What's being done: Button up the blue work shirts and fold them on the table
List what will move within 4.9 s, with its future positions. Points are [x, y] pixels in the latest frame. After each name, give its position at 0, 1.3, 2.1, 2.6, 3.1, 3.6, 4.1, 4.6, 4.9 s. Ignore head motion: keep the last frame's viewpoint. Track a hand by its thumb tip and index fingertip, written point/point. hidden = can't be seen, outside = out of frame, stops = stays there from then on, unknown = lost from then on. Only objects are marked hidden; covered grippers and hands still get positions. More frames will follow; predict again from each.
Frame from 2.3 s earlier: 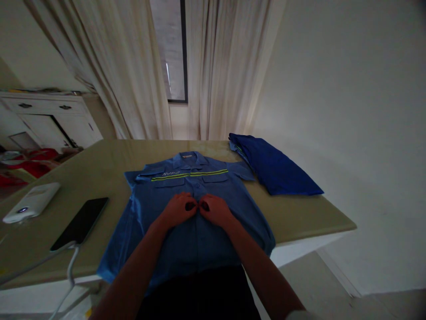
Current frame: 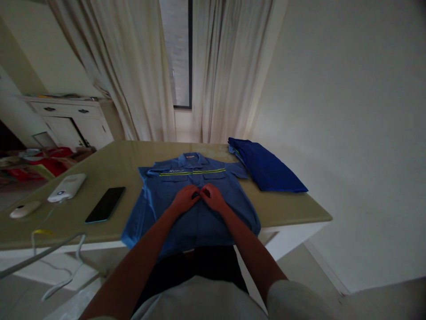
left hand: [199, 197]/[200, 196] [201, 195]/[200, 196] [202, 220]/[203, 214] [201, 218]/[203, 219] [201, 219]/[204, 217] [201, 219]/[204, 219] [201, 221]/[208, 213] [200, 222]/[205, 213] [200, 220]/[204, 220]
right hand: [200, 193]/[201, 194] [203, 188]/[203, 191] [215, 212]/[210, 206] [215, 215]/[210, 207] [212, 218]/[209, 213] [214, 214]/[210, 213] [212, 223]/[207, 208] [207, 222]/[206, 215] [207, 219]/[207, 217]

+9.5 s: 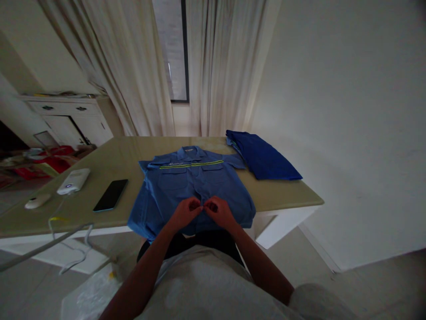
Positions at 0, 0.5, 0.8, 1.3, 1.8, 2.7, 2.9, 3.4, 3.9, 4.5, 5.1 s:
left hand: [201, 207]/[201, 207] [199, 209]/[201, 208] [199, 210]/[201, 210] [203, 208]/[201, 207] [202, 206]/[201, 208] [204, 206]/[200, 204] [203, 206]/[199, 205] [202, 205]/[199, 204] [202, 205]/[200, 202] [201, 203]/[201, 197] [201, 206]/[203, 204]

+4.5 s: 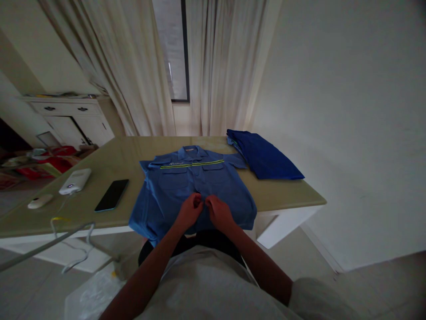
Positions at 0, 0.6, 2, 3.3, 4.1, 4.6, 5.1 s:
blue work shirt with yellow stripes: [196, 189] [196, 189] [194, 197] [196, 198] stops
left hand: [202, 203]/[202, 197] [202, 206]/[204, 204] [160, 160]/[156, 157] [161, 165]/[167, 162] unknown
right hand: [209, 204]/[205, 205] [207, 202]/[205, 206] [212, 157]/[214, 154] [220, 161]/[214, 159] [193, 164]/[192, 159] [193, 165]/[192, 159] [191, 167]/[189, 159]

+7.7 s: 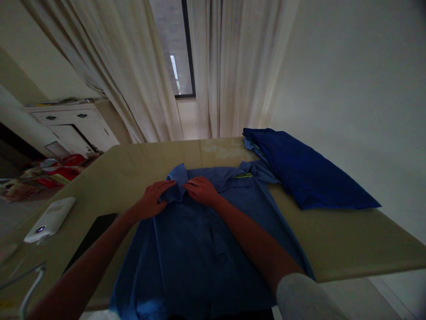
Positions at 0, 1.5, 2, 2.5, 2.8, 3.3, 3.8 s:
blue work shirt with yellow stripes: [205, 236] [206, 234] [195, 234] [196, 236] [197, 234] stops
left hand: [165, 201]/[176, 184] [179, 188]/[177, 178] [233, 182]/[229, 172] [235, 188]/[236, 182] [235, 188]/[238, 181] stops
right hand: [187, 190]/[182, 187] [252, 167]/[257, 169] [263, 175]/[265, 174] [267, 162]/[265, 168] [257, 157]/[262, 149] [250, 162]/[256, 162] [275, 147]/[272, 150]

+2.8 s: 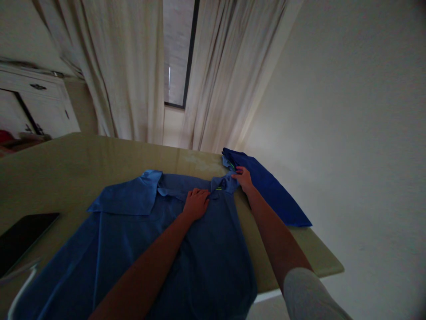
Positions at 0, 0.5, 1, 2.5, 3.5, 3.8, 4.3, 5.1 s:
blue work shirt with yellow stripes: [160, 247] [159, 248] [161, 245] [160, 246] [157, 247] [158, 246] [159, 250] [156, 260]
left hand: [208, 199]/[212, 193] [208, 200]/[213, 194] [209, 199]/[214, 192] [208, 203]/[216, 200] [208, 197]/[209, 190] [196, 179]/[197, 181] [186, 193]/[191, 188] outside
right hand: [232, 173]/[237, 167] [225, 177]/[230, 178] [247, 168]/[244, 170] [240, 183]/[247, 184] [211, 199]/[213, 185] [216, 199]/[216, 188] [216, 200]/[216, 190] [271, 298]/[269, 291]

